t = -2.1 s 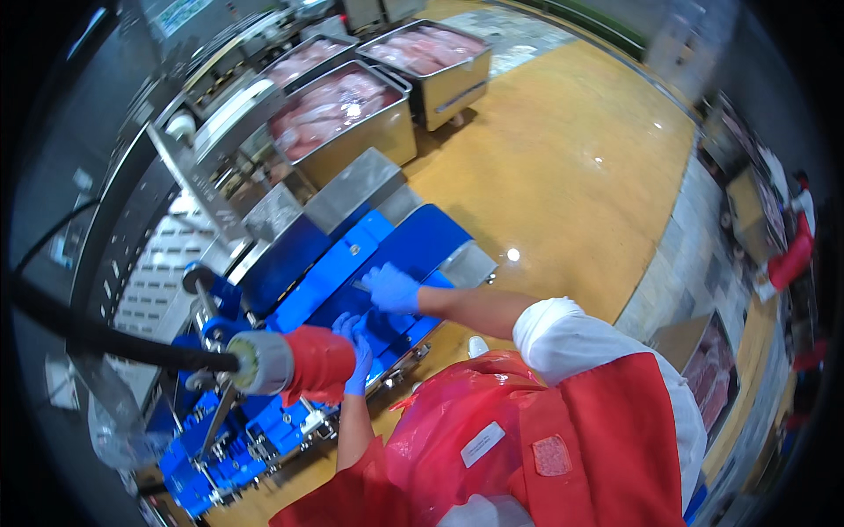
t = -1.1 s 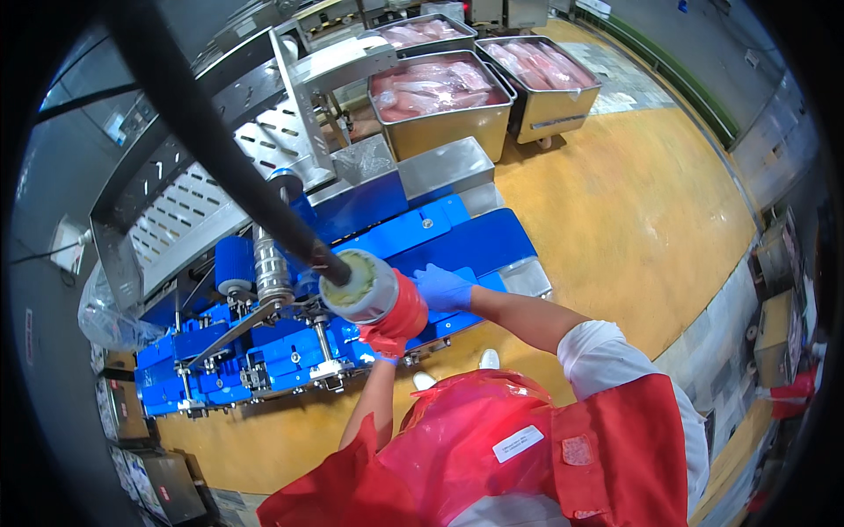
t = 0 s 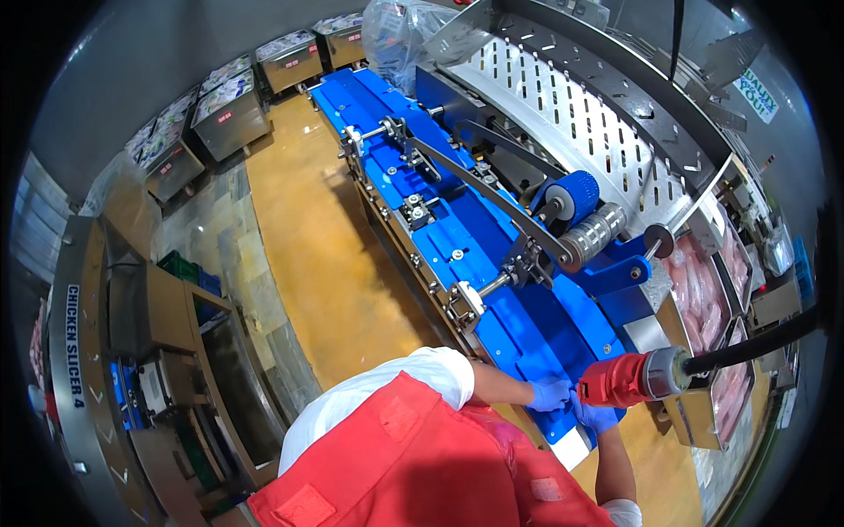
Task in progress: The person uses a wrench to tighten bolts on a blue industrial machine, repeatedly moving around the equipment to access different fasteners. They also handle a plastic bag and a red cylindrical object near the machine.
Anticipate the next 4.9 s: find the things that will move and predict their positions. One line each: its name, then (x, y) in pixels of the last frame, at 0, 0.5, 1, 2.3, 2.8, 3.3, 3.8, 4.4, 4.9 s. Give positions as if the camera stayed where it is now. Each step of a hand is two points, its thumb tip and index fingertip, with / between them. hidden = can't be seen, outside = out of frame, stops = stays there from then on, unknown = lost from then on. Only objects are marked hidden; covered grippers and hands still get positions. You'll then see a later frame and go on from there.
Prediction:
metal wrench: hidden (569, 402) (566, 403) (572, 404) (587, 408) hidden hidden hidden (332, 151)
left hand: (561, 407)/(562, 402) (557, 399)/(557, 393) (558, 397)/(558, 392) (553, 402)/(561, 397) (289, 342)/(293, 340) (303, 334)/(304, 333) (297, 291)/(297, 294) (270, 219)/(272, 223) (345, 94)/(349, 94)
right hand: (568, 402)/(574, 384) (565, 396)/(577, 392) (569, 395)/(578, 398) (574, 402)/(580, 408) (585, 408)/(583, 411) (600, 392)/(597, 395) (450, 374)/(447, 375) (377, 265)/(379, 273) (347, 137)/(342, 145)

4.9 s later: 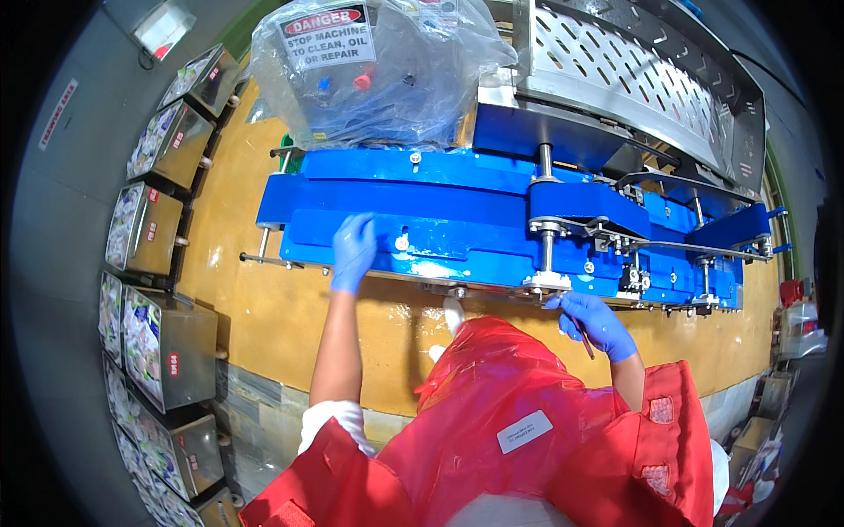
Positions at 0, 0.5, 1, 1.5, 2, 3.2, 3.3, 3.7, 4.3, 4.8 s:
metal wrench: (582, 335) (520, 266) (492, 269) (430, 178) hidden hidden hidden hidden hidden hidden
clear plastic bag: (378, 72) (378, 72) (377, 65) (376, 53) (375, 29) (394, 26) (398, 24) (405, 21) (404, 30) (411, 29)
left hand: (372, 223)/(373, 218) (425, 170)/(432, 152) (402, 112)/(402, 100) (381, 58)/(379, 47) (451, 81)/(463, 65) (449, 59)/(459, 54) (452, 57)/(459, 56) (453, 60)/(465, 54) (411, 97)/(427, 90) (412, 92)/(427, 87)
right hand: (565, 301)/(552, 310) (514, 227)/(498, 235) (491, 231)/(478, 237) (448, 139)/(445, 142) (458, 20)/(457, 22) (462, 81)/(477, 73) (461, 79)/(476, 69) (473, 71)/(476, 67) (426, 119)/(422, 106) (399, 128)/(398, 129)

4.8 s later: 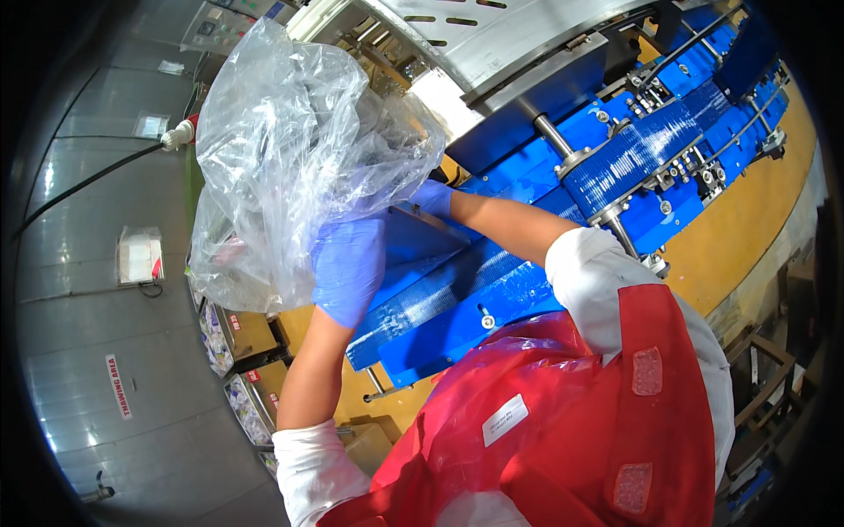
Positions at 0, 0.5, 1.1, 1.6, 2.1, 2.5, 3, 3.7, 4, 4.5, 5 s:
clear plastic bag: (301, 165) (292, 158) (291, 152) (292, 154) (309, 162) (292, 197) (269, 203) (277, 165) (276, 163) (207, 238) (258, 403)
left hand: (371, 224)/(379, 202) (377, 156)/(367, 129) (373, 150)/(362, 142) (371, 152)/(364, 146) (438, 257)/(444, 236) (203, 255)/(195, 256) (161, 211)/(161, 207) (185, 196)/(180, 191) (184, 193)/(177, 191) (166, 314)/(164, 310) (225, 478)/(218, 471)
right hand: (393, 211)/(393, 209) (419, 139)/(408, 133) (413, 131)/(407, 117) (399, 129)/(405, 109) (453, 126)/(448, 129) (280, 33)/(287, 14) (116, 146)/(116, 137) (406, 132)/(389, 116) (417, 115)/(400, 102) (403, 131)/(396, 106) (438, 145)/(430, 129)

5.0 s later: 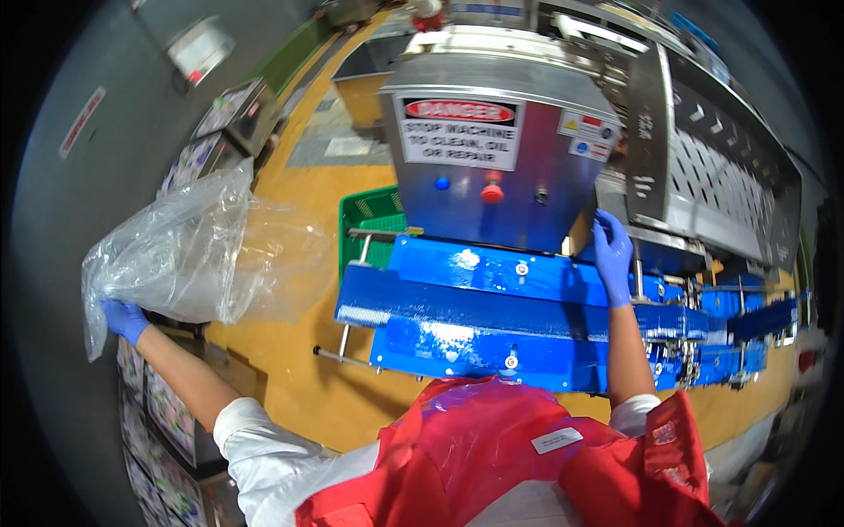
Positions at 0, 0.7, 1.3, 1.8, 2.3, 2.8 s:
clear plastic bag: (204, 257) (299, 515) outside outside (650, 510) (698, 500)
left hand: (107, 292)/(106, 279) (294, 509)/(293, 500) outside (611, 525)/outside (641, 511)/(646, 512) (696, 483)/(694, 480)
right hand: (598, 225)/(600, 212) (356, 473)/(311, 454) outside outside (643, 519)/(657, 516) (691, 512)/(693, 512)

